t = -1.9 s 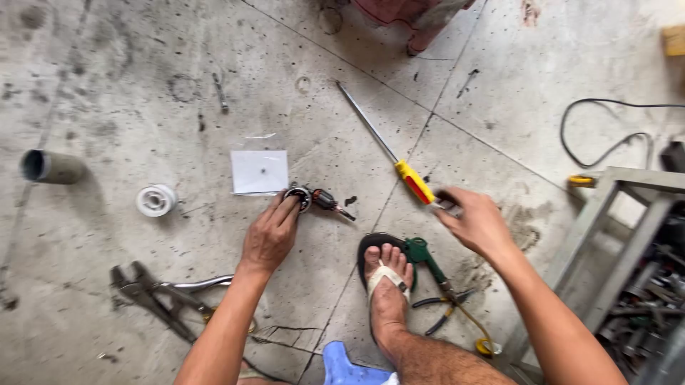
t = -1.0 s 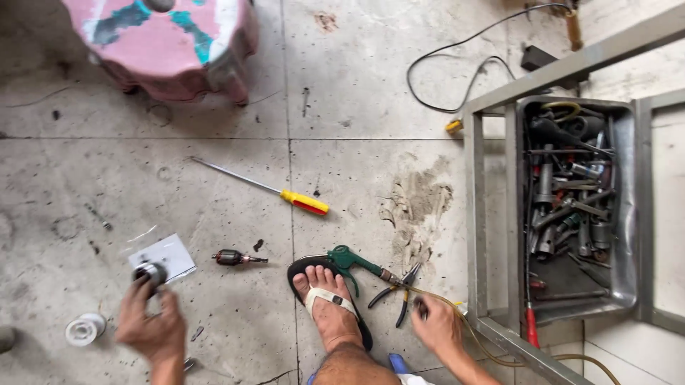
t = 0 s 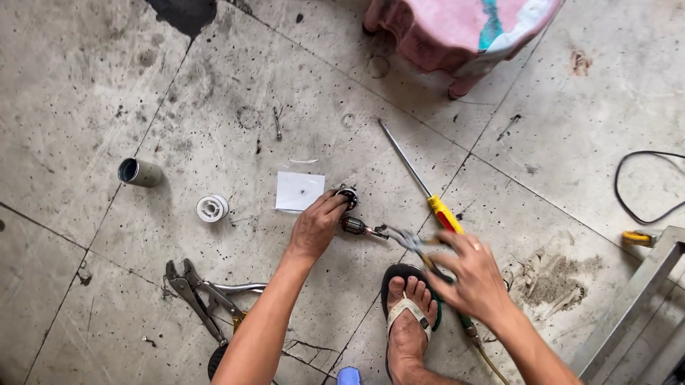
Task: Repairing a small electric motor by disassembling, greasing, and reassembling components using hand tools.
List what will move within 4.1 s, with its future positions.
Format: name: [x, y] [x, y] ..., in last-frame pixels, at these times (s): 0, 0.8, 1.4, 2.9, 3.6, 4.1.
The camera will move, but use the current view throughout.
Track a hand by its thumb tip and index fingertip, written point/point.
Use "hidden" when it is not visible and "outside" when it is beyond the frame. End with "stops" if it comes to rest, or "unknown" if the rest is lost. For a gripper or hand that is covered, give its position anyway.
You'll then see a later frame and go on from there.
needle-nose pliers: [415, 245] [373, 203] [400, 211] [363, 208] stops
right hand: [428, 270]/[429, 260] [399, 210]/[389, 197] [411, 235]/[414, 211] [379, 215]/[371, 203] [379, 221]/[368, 208] [376, 214]/[377, 202]

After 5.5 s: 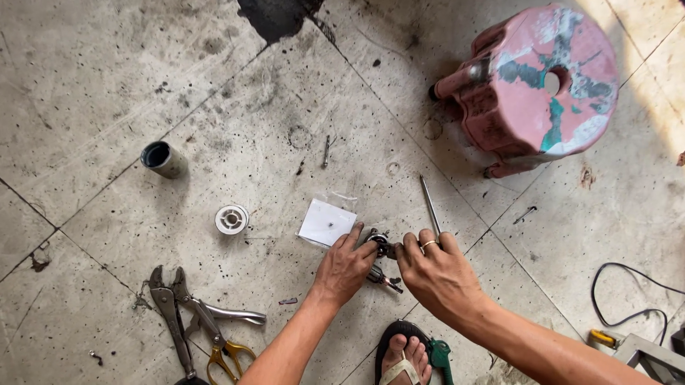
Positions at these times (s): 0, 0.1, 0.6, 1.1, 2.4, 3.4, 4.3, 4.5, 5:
copper-wound motor armature: [377, 275] [377, 275] [377, 275] [377, 275] [377, 275] [377, 275] [366, 272] [346, 265] [365, 254]
left hand: [366, 254]/[370, 251] [365, 253]/[369, 251] [366, 253]/[371, 249] [369, 252]/[373, 247] [365, 250]/[366, 250] [365, 254]/[370, 245] [356, 274]/[362, 262] [348, 273]/[345, 254] [366, 263]/[365, 243]
right hand: [418, 257]/[407, 240] [416, 256]/[408, 239] [420, 248]/[412, 252] [414, 253]/[412, 255] [408, 251]/[404, 251] [409, 250]/[407, 253] [414, 245]/[411, 252] stops

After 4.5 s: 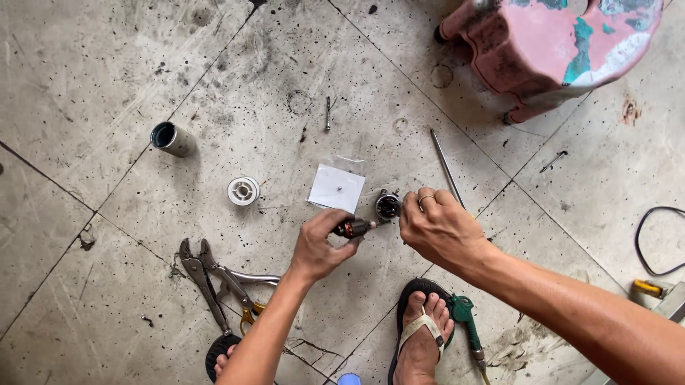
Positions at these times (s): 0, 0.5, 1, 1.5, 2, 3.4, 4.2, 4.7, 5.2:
round metal motor end cap: [389, 205] [391, 205] [394, 208] [391, 206] [389, 202] [387, 196] stops
copper-wound motor armature: [354, 228] [370, 215] [386, 208] [395, 208] [392, 204] hidden hidden hidden hidden
needle-nose pliers: hidden hidden hidden hidden [406, 204] [412, 199] [421, 199] [420, 201] [418, 203]
left hand: [359, 236]/[355, 217] [376, 225]/[374, 205] [393, 230]/[396, 203] [402, 223]/[385, 184] [409, 215]/[390, 177] [409, 206]/[401, 189] [405, 196]/[405, 198] [411, 194]/[406, 191] [410, 198]/[405, 191]
right hand: [424, 203]/[421, 208] [427, 206]/[423, 209] [426, 207]/[426, 208] [424, 207]/[426, 208] [429, 203]/[426, 203] [426, 206]/[430, 198] [423, 197]/[421, 182] [419, 208]/[425, 192] [418, 212]/[427, 195]

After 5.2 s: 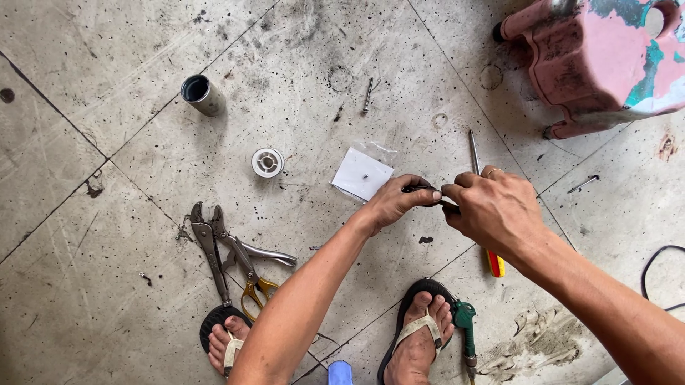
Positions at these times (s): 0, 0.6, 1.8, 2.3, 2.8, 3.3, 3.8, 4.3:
round metal motor end cap: [418, 189] [422, 187] [410, 196] [403, 196] [398, 200] stops
needle-nose pliers: [447, 204] [450, 202] [439, 205] [438, 207] [429, 208] stops
left hand: [442, 198]/[432, 190] [438, 192]/[432, 190] [427, 193]/[422, 189] [422, 196]/[415, 188] [409, 199]/[405, 189] [411, 202]/[405, 192] stops
right hand: [446, 213]/[458, 198] [455, 208]/[448, 187] [452, 220]/[454, 203] [451, 219]/[453, 204] [447, 219]/[451, 212] stops

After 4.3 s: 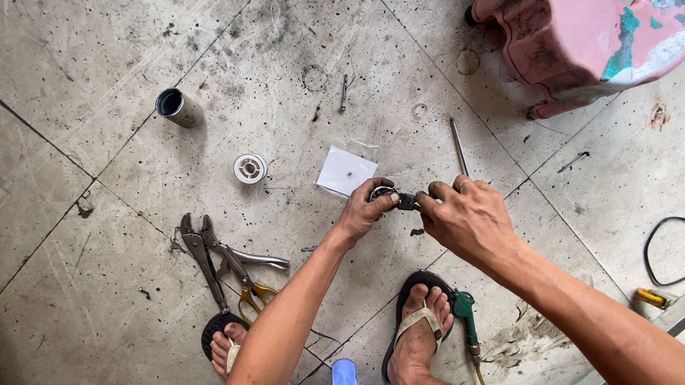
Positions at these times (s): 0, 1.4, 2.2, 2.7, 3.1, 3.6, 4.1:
round metal motor end cap: [382, 196] [384, 206] [395, 209] [401, 216] [405, 223] [412, 232] [416, 263]
copper-wound motor armature: hidden [394, 220] [403, 224] [409, 216] [410, 234] [412, 253] [420, 281]
needle-nose pliers: [411, 202] [426, 260] [443, 229] [461, 218] [469, 205] [484, 226] [440, 290]
left hand: [397, 197]/[391, 186] [406, 237]/[387, 184] [415, 244]/[399, 184] [409, 227]/[414, 182] unknown
right hand: [430, 214]/[433, 204] [432, 276]/[435, 251] [454, 244]/[444, 234] [468, 233]/[456, 226] [478, 221]/[467, 209] [490, 242]/[480, 230] [452, 306]/[438, 307]

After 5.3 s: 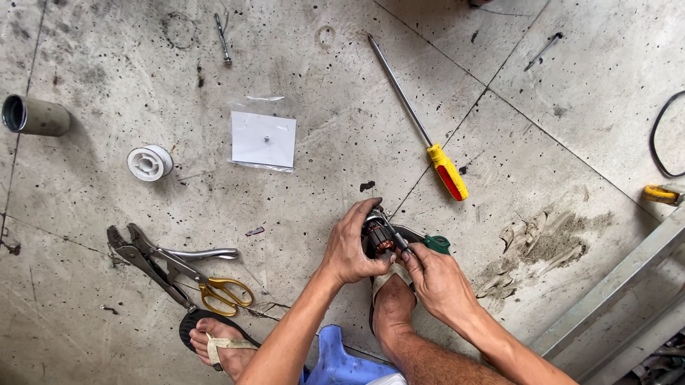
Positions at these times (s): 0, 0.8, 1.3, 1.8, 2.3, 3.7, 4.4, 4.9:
round metal motor end cap: [375, 219] [371, 220] [373, 224] [377, 224] [379, 225] [364, 205] [364, 206] [345, 204]
copper-wound motor armature: [381, 237] [376, 238] [380, 241] [383, 241] [384, 240] [363, 210] [361, 213] [338, 210]
needle-nose pliers: [399, 241] [395, 241] [398, 236] [399, 236] [401, 237] [385, 236] [383, 238] [431, 210]
left hand: [391, 260]/[379, 200] [388, 260]/[376, 201] [389, 264]/[380, 201] [392, 264]/[382, 202] [394, 261]/[383, 201] [380, 220]/[371, 187] [382, 219]/[372, 189] [334, 212]/[354, 179]
right hand: [405, 259]/[402, 258] [401, 259]/[398, 261] [407, 254]/[409, 266] [406, 252]/[410, 272] [404, 254]/[413, 269] [391, 253]/[411, 243] [414, 246]/[399, 233] [442, 237]/[444, 207]

